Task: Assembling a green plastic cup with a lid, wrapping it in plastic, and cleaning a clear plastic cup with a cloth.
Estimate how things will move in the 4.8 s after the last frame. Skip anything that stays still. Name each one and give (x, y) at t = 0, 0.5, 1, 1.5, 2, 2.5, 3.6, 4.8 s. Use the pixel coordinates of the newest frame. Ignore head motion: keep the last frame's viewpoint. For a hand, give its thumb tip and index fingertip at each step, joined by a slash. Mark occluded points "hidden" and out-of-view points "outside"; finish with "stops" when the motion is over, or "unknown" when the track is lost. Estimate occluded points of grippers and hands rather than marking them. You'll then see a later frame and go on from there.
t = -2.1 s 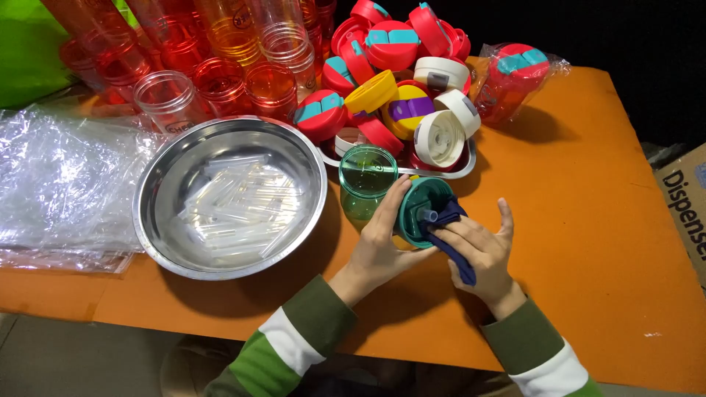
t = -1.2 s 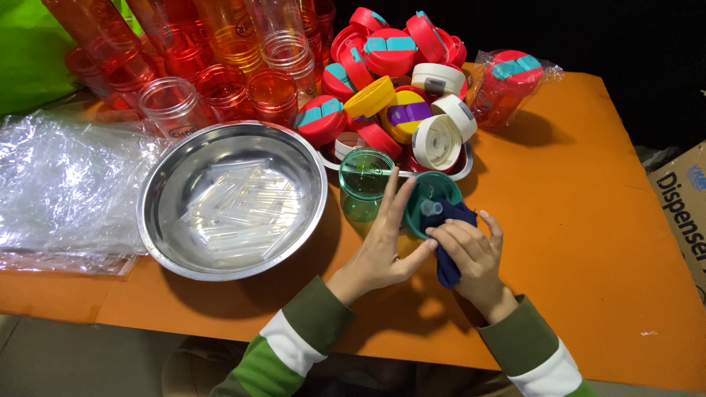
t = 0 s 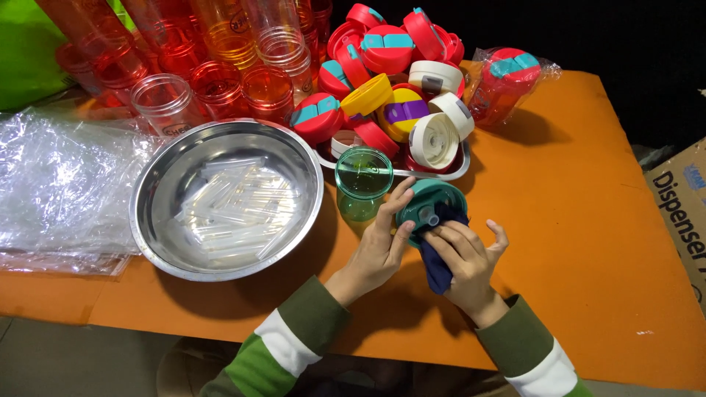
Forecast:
teal lid with yellow flap: (432, 210) (427, 209) (438, 209) (428, 216) (419, 219) (417, 220) (435, 207) (426, 215)
navy blue cloth: (439, 248) (439, 242) (435, 253) (427, 261) (417, 265) (418, 265) (435, 254) (433, 258)
left hand: (411, 222)/(414, 188) (403, 212)/(412, 180) (415, 222)/(420, 186) (401, 207)/(416, 183) (396, 210)/(412, 187) (393, 207)/(409, 189) (402, 219)/(406, 188) (401, 209)/(412, 177)
right hand: (434, 247)/(423, 236) (445, 230)/(430, 216) (432, 249)/(426, 232) (419, 262)/(408, 243) (409, 267)/(400, 248) (408, 269)/(399, 249) (430, 248)/(419, 232) (437, 247)/(420, 229)

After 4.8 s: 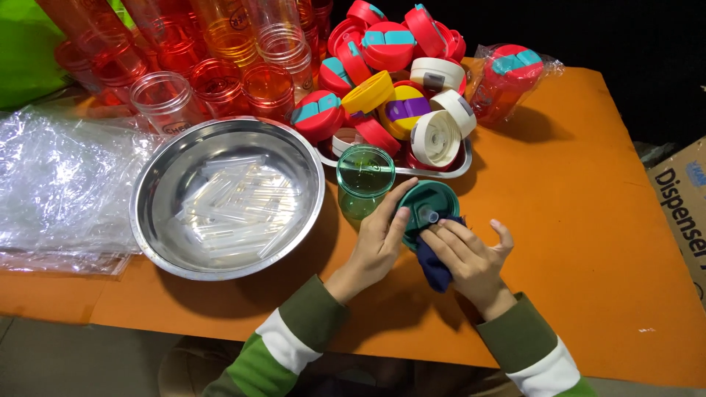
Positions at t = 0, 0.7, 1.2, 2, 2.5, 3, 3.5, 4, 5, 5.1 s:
navy blue cloth: (435, 256) (436, 258) (436, 256) (415, 266) (434, 261) (437, 256) (436, 256) (438, 255) (428, 267) (432, 264)
left hand: (403, 207)/(414, 174) (414, 218)/(424, 182) (403, 212)/(421, 189) (391, 203)/(412, 183) (409, 214)/(407, 183) (399, 207)/(402, 177) (398, 202)/(404, 176) (401, 204)/(404, 179) (405, 213)/(407, 174) (408, 211)/(413, 176)
right hand: (439, 245)/(421, 227) (429, 257)/(426, 235) (440, 244)/(432, 226) (409, 279)/(402, 239) (446, 256)/(415, 231) (444, 243)/(426, 218) (450, 239)/(425, 218) (451, 240)/(422, 223) (434, 250)/(414, 237) (440, 243)/(421, 230)

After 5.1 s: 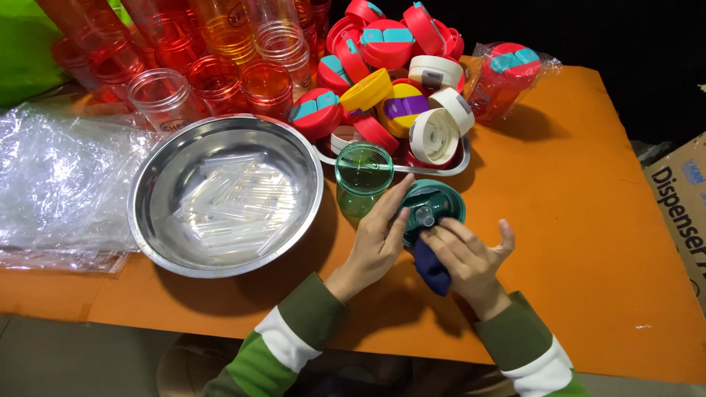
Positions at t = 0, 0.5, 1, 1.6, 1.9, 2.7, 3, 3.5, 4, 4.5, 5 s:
left hand: (406, 210)/(411, 174) (409, 217)/(414, 178) (411, 217)/(418, 179) (415, 218)/(423, 178) (418, 223)/(419, 179) (404, 213)/(406, 181) (408, 210)/(411, 175) (405, 208)/(411, 175) (397, 211)/(415, 181) (402, 211)/(413, 178) (400, 205)/(404, 180)
right hand: (438, 241)/(419, 229) (439, 241)/(423, 228) (436, 239)/(421, 230) (439, 238)/(429, 227) (437, 247)/(423, 229) (448, 239)/(430, 221) (442, 224)/(422, 213) (439, 239)/(420, 229) (436, 241)/(422, 222) (440, 239)/(424, 223) (447, 238)/(423, 219)

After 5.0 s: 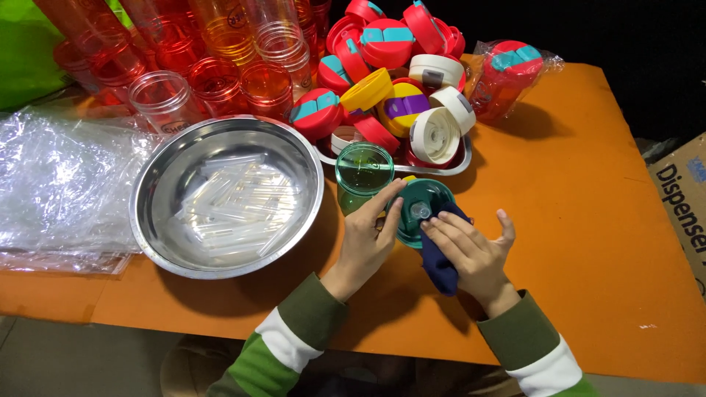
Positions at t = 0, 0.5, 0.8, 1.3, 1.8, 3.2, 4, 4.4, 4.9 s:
navy blue cloth: (439, 253) (438, 256) (447, 253) (442, 252) (444, 253) (431, 258) (432, 260) (429, 261) (422, 264)
left hand: (400, 205)/(405, 179) (411, 214)/(410, 176) (419, 220)/(412, 181) (415, 220)/(414, 180) (418, 220)/(417, 180) (404, 206)/(410, 183) (393, 203)/(403, 184) stops
right hand: (448, 237)/(423, 218) (439, 248)/(421, 226) (448, 240)/(428, 229) (438, 247)/(427, 222) (441, 248)/(432, 226) (430, 256)/(412, 232) (424, 261)/(413, 237) (426, 262)/(407, 240) (418, 262)/(403, 245)

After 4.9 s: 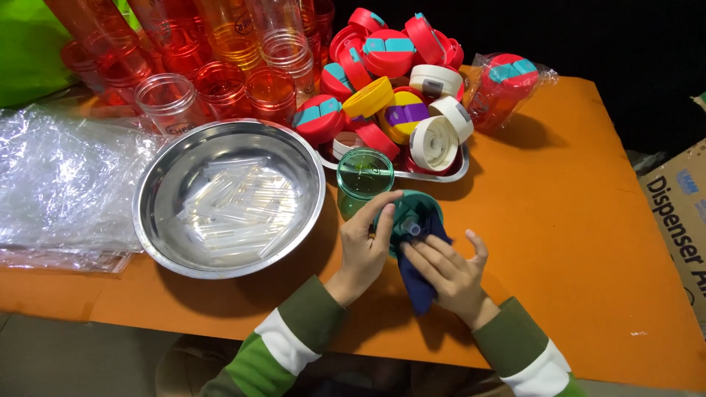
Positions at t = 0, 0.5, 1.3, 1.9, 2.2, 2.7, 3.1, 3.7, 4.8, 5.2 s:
teal lid with yellow flap: (411, 223) (420, 218) (426, 212) (422, 217) (429, 218) (429, 236) (422, 251) (433, 254) (419, 237) (423, 232)
navy blue cloth: (420, 268) (440, 253) (441, 253) (443, 245) (448, 265) (514, 232) (450, 266) (469, 237) (447, 229) (455, 221)
left hand: (390, 206)/(401, 191) (413, 223)/(404, 188) (405, 219)/(400, 182) (414, 232)/(408, 183) (439, 268)/(415, 182) (441, 280)/(409, 191) (427, 286)/(422, 212) (439, 283)/(438, 222) (427, 270)/(418, 207) (435, 263)/(413, 195)
right hand: (416, 266)/(401, 248) (438, 246)/(422, 237) (444, 243)/(424, 225) (447, 229)/(427, 217) (431, 258)/(442, 235) (518, 227)/(526, 203) (433, 283)/(429, 243) (448, 232)/(431, 215) (435, 248)/(423, 214) (449, 235)/(432, 206)

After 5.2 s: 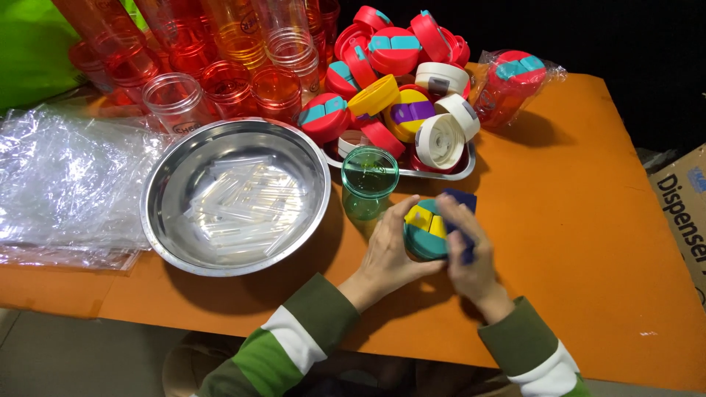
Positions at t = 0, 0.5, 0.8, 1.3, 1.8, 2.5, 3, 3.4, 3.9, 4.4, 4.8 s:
teal lid with yellow flap: (428, 229) (423, 222) (418, 219) stops
navy blue cloth: (461, 218) (483, 205) (491, 204) (485, 204) (487, 204) (448, 222) (436, 218) (442, 253) (444, 244) (486, 214) (435, 224)
clear plastic straw: hidden hidden hidden hidden hidden (429, 222) (428, 231) (436, 254) (437, 247) (440, 222) (444, 225)
left hand: (441, 261)/(418, 192) (429, 248)/(434, 225) (362, 212)/(365, 202) (286, 222)/(286, 216) (301, 198)/(299, 181) (437, 226)/(429, 216) (429, 240)/(425, 230) (443, 255)/(443, 242) (440, 253)/(438, 247) (430, 247)/(422, 241) (433, 244)/(428, 242)
right hand: (455, 232)/(438, 203) (512, 197)/(498, 191) (497, 209)/(501, 185) (488, 212)/(497, 190) (487, 211)/(494, 190) (435, 240)/(435, 208) (431, 237)/(435, 212) (444, 254)/(440, 242) (441, 244)/(444, 234) (519, 187)/(489, 188) (461, 215)/(442, 218)

